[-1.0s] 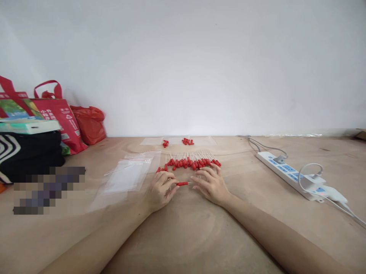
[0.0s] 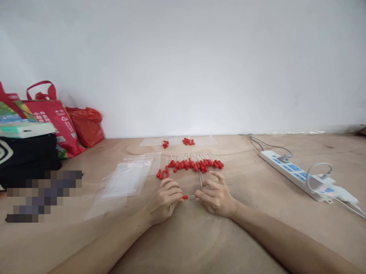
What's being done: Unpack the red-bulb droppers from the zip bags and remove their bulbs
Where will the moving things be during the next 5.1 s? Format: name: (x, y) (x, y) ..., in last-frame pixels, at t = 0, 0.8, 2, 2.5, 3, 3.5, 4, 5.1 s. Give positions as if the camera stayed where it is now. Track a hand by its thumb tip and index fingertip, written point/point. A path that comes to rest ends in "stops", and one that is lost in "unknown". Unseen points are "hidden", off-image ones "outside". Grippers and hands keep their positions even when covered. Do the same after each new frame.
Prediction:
red rubber dropper bulb: (185, 197) (154, 168) (154, 173) stops
glass dropper tube: (193, 197) (196, 172) (197, 183) stops
glass dropper tube: (173, 190) (173, 190) (188, 188) (190, 184) stops
red rubber dropper bulb: hidden hidden (208, 165) (205, 164) (208, 172) (197, 193) (196, 200) (218, 175)
glass dropper tube: hidden hidden hidden hidden (199, 164) (188, 193) (188, 199) (185, 175)
left hand: (183, 197)/(183, 203) (155, 171)/(157, 164) (186, 203)/(185, 186) (198, 193)/(191, 171) (189, 193)/(188, 174) (186, 192)/(187, 193) (184, 197)/(184, 201) (179, 181)/(185, 175)
right hand: (198, 196)/(197, 196) (204, 178)/(198, 174) (205, 166)/(206, 163) (205, 164)/(203, 163) (216, 177)/(212, 175) (205, 192)/(200, 191) (199, 200)/(197, 199) (217, 177)/(218, 177)

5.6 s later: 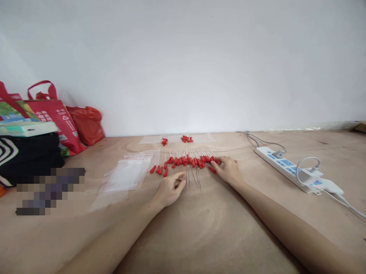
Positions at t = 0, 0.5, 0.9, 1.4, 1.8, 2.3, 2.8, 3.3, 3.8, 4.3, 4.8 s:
red rubber dropper bulb: (216, 161) (214, 158) (198, 180) (194, 188) (202, 183) (212, 168) (212, 169) hidden hidden hidden hidden
glass dropper tube: hidden hidden (191, 181) (188, 188) (182, 184) (178, 168) (186, 177) (185, 178) hidden hidden hidden
red rubber dropper bulb: hidden hidden hidden hidden hidden hidden hidden hidden (209, 160) (205, 158) (194, 184)
glass dropper tube: hidden hidden hidden hidden hidden hidden hidden hidden hidden (202, 153) (187, 184)
left hand: (185, 181)/(187, 175) (184, 185)/(186, 172) (186, 187)/(191, 175) (184, 188)/(188, 188) (178, 186)/(181, 188) (171, 177)/(178, 169) (187, 180)/(186, 174) (181, 180)/(184, 176) (181, 181)/(185, 180) (180, 180)/(183, 176) (186, 184)/(189, 180)
right hand: (212, 162)/(213, 161) (210, 155)/(210, 157) (203, 180)/(198, 179) (194, 189)/(193, 186) (204, 184)/(203, 186) (212, 168)/(210, 164) (208, 170)/(209, 169) (203, 166)/(207, 166) (208, 160)/(209, 162) (206, 156)/(206, 159) (202, 184)/(199, 183)

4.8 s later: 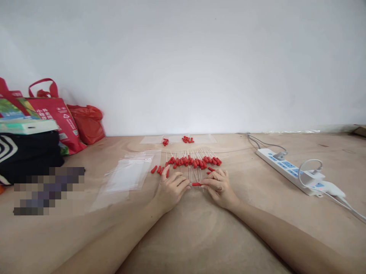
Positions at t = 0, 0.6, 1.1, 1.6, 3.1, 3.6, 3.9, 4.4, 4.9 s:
red rubber dropper bulb: (196, 184) (195, 187) (197, 189) (213, 170) (214, 170) (214, 170) (214, 170) hidden hidden
glass dropper tube: (189, 184) (190, 187) (191, 189) (178, 178) (186, 179) (186, 179) (186, 179) hidden hidden
red rubber dropper bulb: hidden hidden (218, 160) hidden (222, 157) (219, 155) (212, 161) (196, 182) (194, 188)
glass dropper tube: hidden hidden hidden hidden hidden hidden (204, 159) (187, 183) (189, 189)
left hand: (188, 185)/(191, 181) (188, 187)/(189, 188) (188, 188)/(190, 190) (171, 177)/(176, 166) (184, 184)/(185, 177) (183, 184)/(185, 178) (181, 182)/(181, 174) (186, 183)/(185, 184) (187, 187)/(187, 190)
right hand: (204, 185)/(201, 184) (199, 188)/(197, 187) (200, 191)/(200, 192) (217, 167)/(214, 163) (222, 159)/(219, 158) (223, 157)/(221, 158) (218, 166)/(215, 163) (200, 187)/(196, 180) (200, 188)/(199, 189)

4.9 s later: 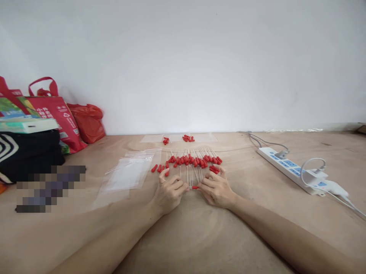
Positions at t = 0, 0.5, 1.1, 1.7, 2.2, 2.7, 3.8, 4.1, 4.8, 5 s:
red rubber dropper bulb: (195, 187) (195, 189) (211, 182) (216, 168) (215, 168) (215, 168) (215, 168) hidden hidden hidden
glass dropper tube: (189, 188) (190, 189) (182, 183) (180, 177) (183, 178) (183, 178) (183, 178) (183, 178) hidden hidden
red rubber dropper bulb: hidden hidden hidden hidden hidden (221, 160) (222, 159) (215, 165) (196, 183) (195, 184)
glass dropper tube: hidden hidden hidden hidden hidden (218, 153) (218, 153) (211, 160) (188, 183) (188, 185)
left hand: (188, 186)/(187, 189) (187, 187)/(187, 190) (178, 183)/(181, 188) (168, 176)/(177, 166) (176, 178)/(179, 173) (177, 184)/(183, 175) (182, 186)/(186, 180) (178, 183)/(182, 171) (182, 182)/(184, 184) (182, 183)/(183, 186)
right hand: (200, 187)/(199, 189) (201, 191)/(203, 192) (212, 185)/(213, 189) (219, 164)/(220, 164) (222, 165)/(222, 167) (221, 166)/(221, 170) (218, 159)/(217, 163) unknown

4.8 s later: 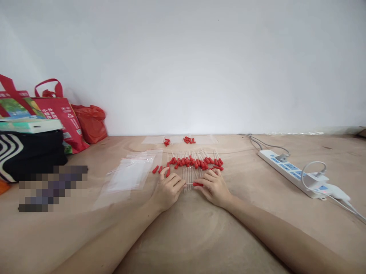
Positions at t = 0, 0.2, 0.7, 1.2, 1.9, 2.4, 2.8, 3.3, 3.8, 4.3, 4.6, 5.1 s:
red rubber dropper bulb: (197, 184) (196, 186) (196, 187) (212, 173) (216, 170) (217, 171) (217, 171) hidden hidden hidden hidden hidden
glass dropper tube: (189, 184) (189, 186) (189, 187) (181, 179) (183, 181) (183, 181) (183, 181) hidden hidden hidden hidden hidden
red rubber dropper bulb: hidden hidden hidden hidden (220, 161) (222, 161) (226, 157) (202, 180) (197, 186) (195, 188) (195, 190) (218, 167)
glass dropper tube: hidden hidden hidden hidden hidden hidden hidden (193, 180) (189, 186) (189, 189) (190, 190) (179, 179)
left hand: (183, 183)/(185, 186) (183, 185)/(184, 188) (184, 187)/(184, 191) (176, 181)/(180, 179) (181, 183)/(184, 175) (182, 182)/(183, 176) (177, 181)/(181, 173) (174, 178)/(177, 167) (187, 186)/(186, 187) (185, 187)/(185, 191) (183, 187)/(183, 191) (169, 179)/(176, 172)
right hand: (196, 188)/(194, 182) (197, 187)/(196, 186) (199, 190)/(198, 191) (216, 174)/(211, 171) (211, 172)/(214, 171) (222, 160)/(224, 165) (226, 156)/(226, 163) (206, 181)/(207, 181) (197, 189)/(196, 184) (197, 188)/(199, 190) (201, 189)/(201, 191) (219, 167)/(216, 165)

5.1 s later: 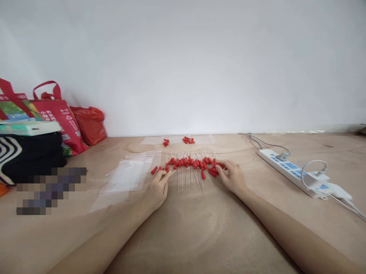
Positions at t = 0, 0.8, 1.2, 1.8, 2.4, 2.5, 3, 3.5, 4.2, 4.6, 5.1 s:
red rubber dropper bulb: hidden (218, 162) (218, 162) (216, 166) (194, 186) (192, 187) (193, 189) (217, 167) stops
glass dropper tube: hidden hidden hidden (208, 164) (187, 187) (186, 187) (186, 189) (175, 177) (175, 182) stops
red-bulb glass dropper: hidden hidden hidden hidden hidden hidden hidden (215, 161) (215, 161) (216, 161) (221, 155)
left hand: (167, 180)/(175, 173) (177, 183)/(179, 178) (176, 182)/(178, 178) (172, 180)/(174, 169) (182, 187)/(184, 188) (182, 187)/(184, 189) (179, 187)/(181, 191) (167, 178)/(175, 168) (170, 177)/(174, 171) stops
right hand: (217, 168)/(215, 165) (224, 161)/(223, 164) (218, 161)/(221, 167) (218, 165)/(217, 166) (195, 187)/(193, 185) (195, 187)/(193, 186) (201, 189)/(198, 190) (219, 165)/(217, 161) (223, 161)/(223, 163) (217, 160)/(220, 164) (223, 160)/(223, 161)

